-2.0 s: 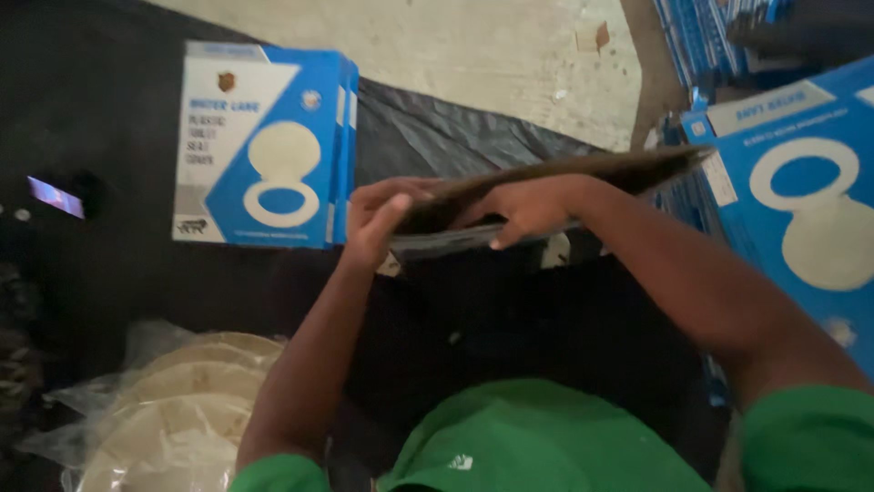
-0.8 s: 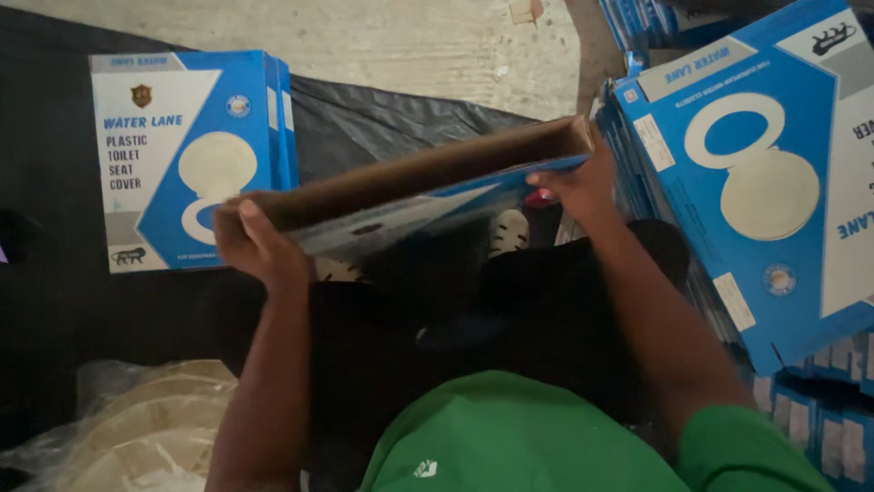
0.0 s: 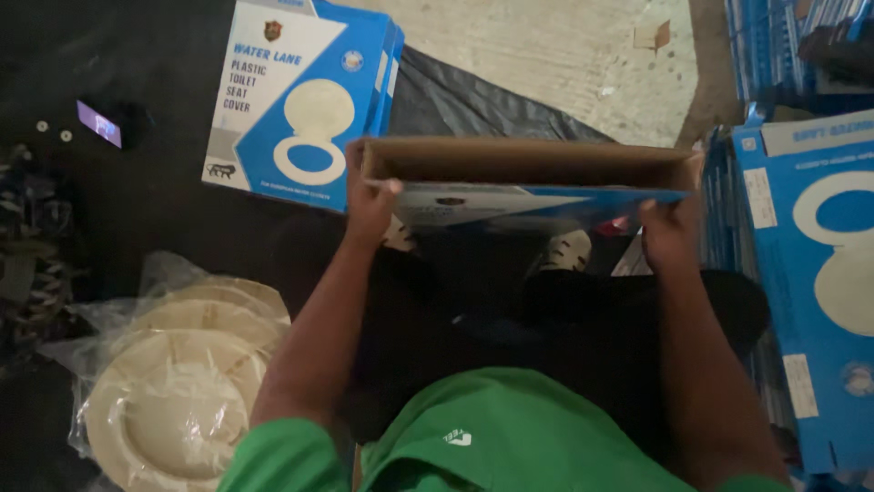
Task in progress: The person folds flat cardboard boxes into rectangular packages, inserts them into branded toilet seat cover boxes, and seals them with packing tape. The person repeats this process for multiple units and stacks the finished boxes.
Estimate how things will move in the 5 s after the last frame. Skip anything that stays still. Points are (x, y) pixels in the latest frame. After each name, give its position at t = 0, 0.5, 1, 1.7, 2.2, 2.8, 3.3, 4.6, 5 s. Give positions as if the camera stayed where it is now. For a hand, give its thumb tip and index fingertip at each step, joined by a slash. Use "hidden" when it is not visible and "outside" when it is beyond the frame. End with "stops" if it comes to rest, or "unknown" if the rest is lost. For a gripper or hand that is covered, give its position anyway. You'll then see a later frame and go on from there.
left hand: (401, 184)/(378, 145) (423, 180)/(366, 136) (426, 177)/(367, 138) (413, 169)/(390, 148) (421, 176)/(416, 152) (422, 165)/(400, 132) (426, 164)/(401, 133) (512, 208)/(519, 162) (513, 196)/(523, 161)
right hand: (643, 210)/(654, 188) (632, 194)/(656, 170) (636, 186)/(677, 154) (647, 182)/(695, 153) (667, 177)/(684, 154) (667, 179)/(684, 152) (667, 176)/(684, 151) (627, 159)/(715, 127) (560, 189)/(562, 146)

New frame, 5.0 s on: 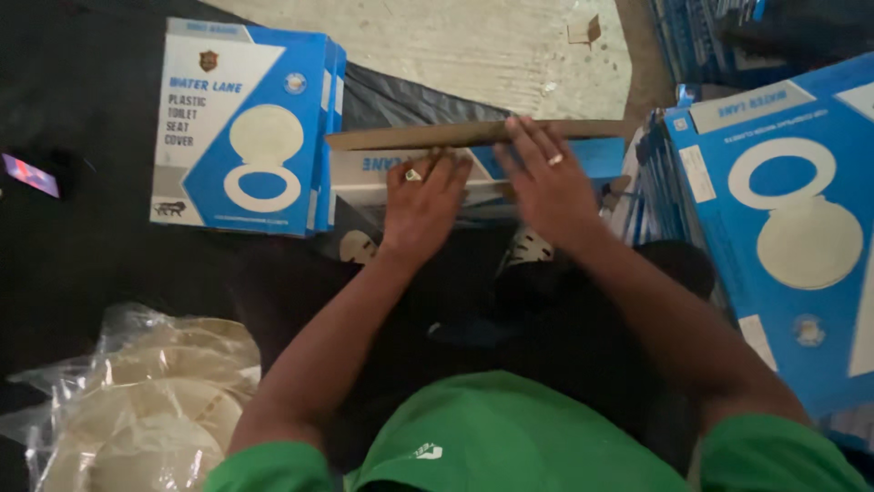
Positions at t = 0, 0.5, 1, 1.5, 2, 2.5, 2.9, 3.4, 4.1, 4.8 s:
left hand: (462, 190)/(466, 154) (414, 182)/(406, 147) (367, 144)/(361, 135) (357, 142)/(318, 121) (352, 133)/(345, 118) (346, 135)/(331, 116) (350, 129)/(332, 118) (416, 195)/(417, 110) (436, 179)/(462, 110) (437, 176)/(466, 121)
right hand: (509, 177)/(503, 134) (544, 180)/(552, 142) (552, 171)/(565, 147) (604, 117)/(623, 99) (619, 119)/(611, 112) (621, 115)/(631, 87) (608, 117)/(621, 97) (604, 132)/(625, 93) (591, 132)/(609, 96) (506, 169)/(497, 113)

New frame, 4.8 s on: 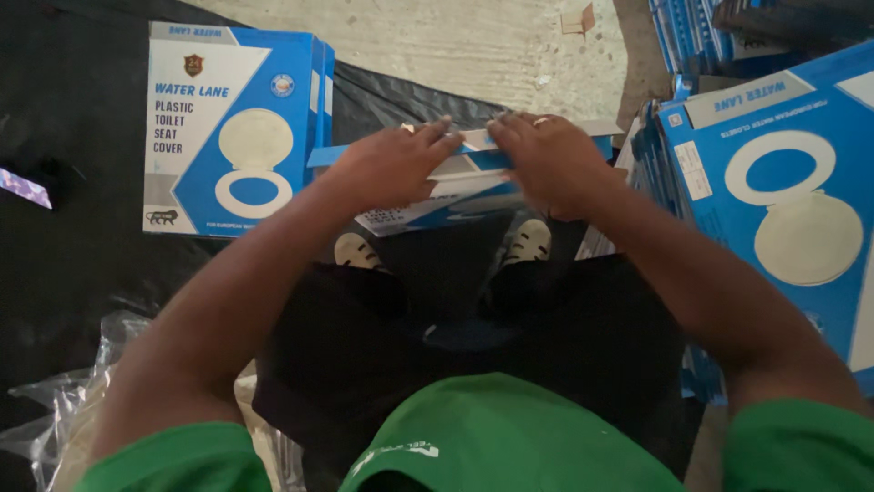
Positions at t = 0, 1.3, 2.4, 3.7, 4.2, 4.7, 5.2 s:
blue and white toilet seat cover box: (471, 171) (448, 172) (447, 174) (466, 157) (466, 146) (484, 136) (479, 138)
left hand: (430, 187)/(459, 132) (393, 197)/(396, 130) (380, 201)/(363, 158) (519, 160)/(538, 96) (509, 151)/(530, 97) (515, 163)/(540, 111) (502, 165)/(528, 111)
right hand: (500, 179)/(490, 123) (508, 195)/(526, 131) (460, 186)/(471, 133) (539, 162)/(546, 95) (600, 190)/(604, 186) (577, 200)/(579, 198) (583, 191)/(591, 191)

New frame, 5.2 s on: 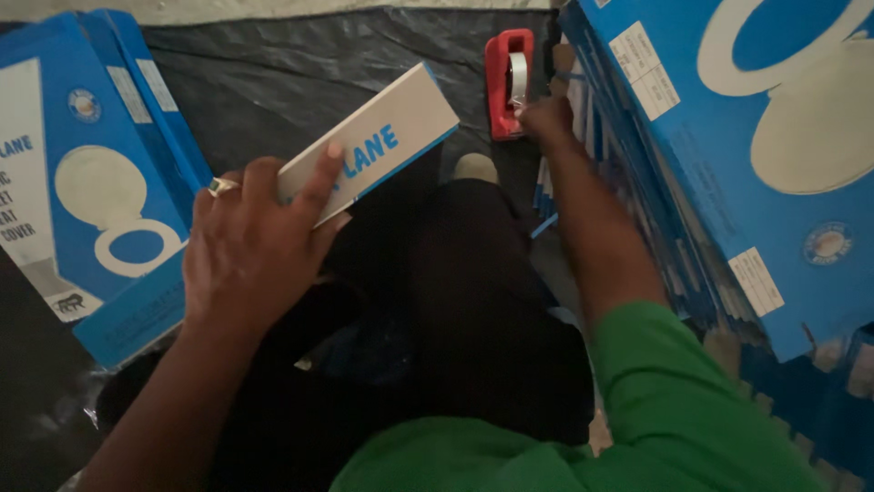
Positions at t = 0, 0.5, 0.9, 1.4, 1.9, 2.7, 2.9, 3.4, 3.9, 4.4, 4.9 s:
blue and white toilet seat cover box: (280, 212) (286, 205) (282, 202) (290, 197) (284, 199) (277, 271) (278, 267) stops
strip of clear tape: hidden hidden (519, 126) (519, 150) (512, 160) (511, 155) (481, 174) (486, 141) (479, 121) (465, 107) (485, 132)
left hand: (340, 223)/(337, 142) (344, 220)/(336, 140) (336, 215)/(330, 131) (325, 217)/(317, 130) (317, 225)/(319, 136) (366, 256)/(363, 194) (364, 247)/(365, 191) (365, 244)/(366, 183) (362, 240)/(374, 183) (354, 237)/(379, 180) (344, 233)/(371, 179)
right hand: (518, 115)/(528, 111) (519, 122)/(523, 119) (521, 139)/(521, 138) (523, 159)/(525, 156) (512, 158)/(525, 156) (556, 152)/(544, 176) (511, 169)/(493, 195) (499, 152)/(505, 167) (504, 104)/(525, 132) (479, 90)/(482, 113) (508, 157)/(504, 178)

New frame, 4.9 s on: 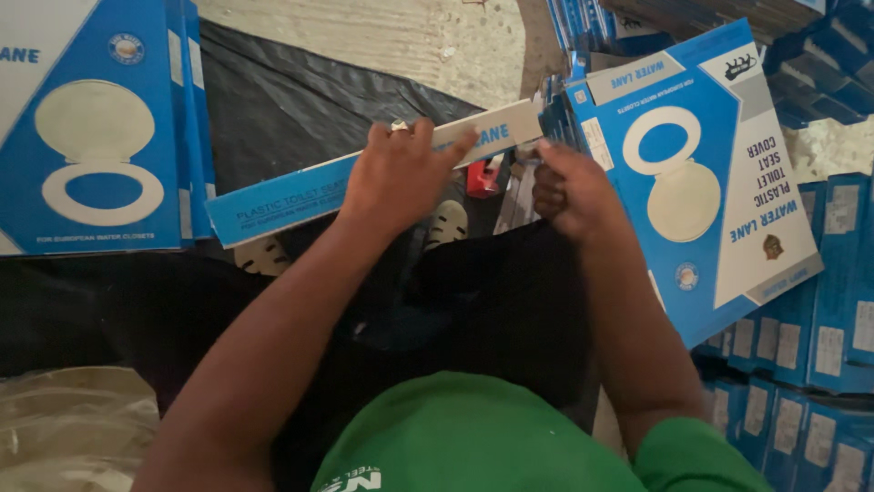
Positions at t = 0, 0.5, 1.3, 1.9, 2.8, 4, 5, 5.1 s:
blue and white toilet seat cover box: (380, 178) (379, 180) (372, 167) (373, 163) (373, 167) (411, 116) (425, 126) (425, 124)
strip of clear tape: (535, 126) (527, 132) (515, 122) hidden hidden hidden hidden hidden
left hand: (438, 162)/(469, 130) (447, 176)/(467, 133) (441, 178)/(462, 130) (432, 169)/(454, 128) (429, 159)/(451, 128) (337, 178)/(344, 132) (315, 182)/(327, 146) (316, 181)/(328, 145)
right hand: (546, 143)/(538, 157) (513, 153)/(507, 163) (516, 144)/(528, 107) (514, 95)/(510, 82) (489, 161)/(498, 95) (390, 151)/(355, 99) (533, 208)/(534, 203) (527, 212)/(528, 209)

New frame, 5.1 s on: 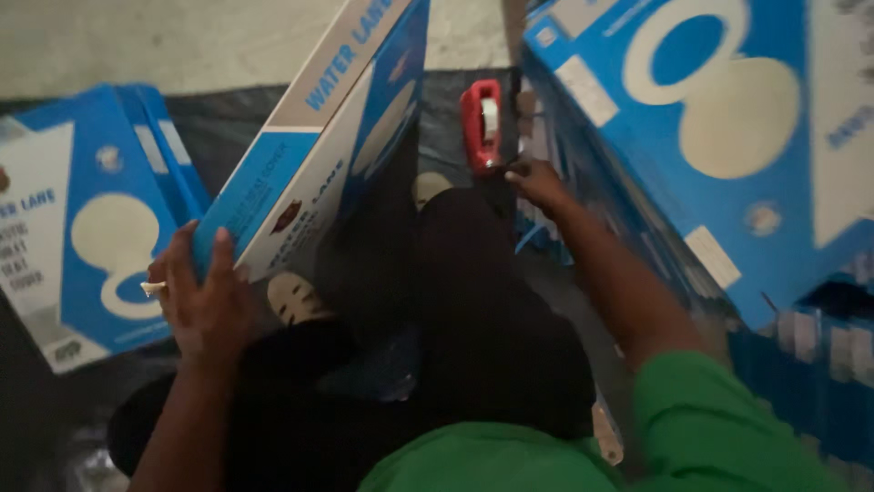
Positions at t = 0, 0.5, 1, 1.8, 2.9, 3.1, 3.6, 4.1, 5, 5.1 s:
blue and white toilet seat cover box: (325, 150) (299, 197) (298, 263) (325, 179) (325, 190) (319, 192) (324, 187) (328, 193) (288, 258) (291, 258)
strip of clear tape: hidden hidden hidden hidden (500, 184) (495, 187) (506, 191) (463, 180) (316, 258) (318, 255)
left hand: (244, 258)/(227, 226) (244, 293)/(241, 257) (300, 297)/(279, 275) (282, 296)/(261, 272) (279, 303)/(267, 271) (292, 298)/(267, 275) (272, 290)/(262, 271) (297, 316)/(281, 294) (290, 326)/(277, 307) (290, 327)/(276, 308)
right hand: (511, 164)/(514, 158) (391, 172)/(390, 158) (336, 192)/(337, 178) (489, 160)/(494, 160) (503, 190)/(506, 191) (500, 186)/(497, 188) (505, 181)/(498, 189) (476, 149)/(469, 170) (330, 262)/(349, 264) (329, 259)/(351, 261)

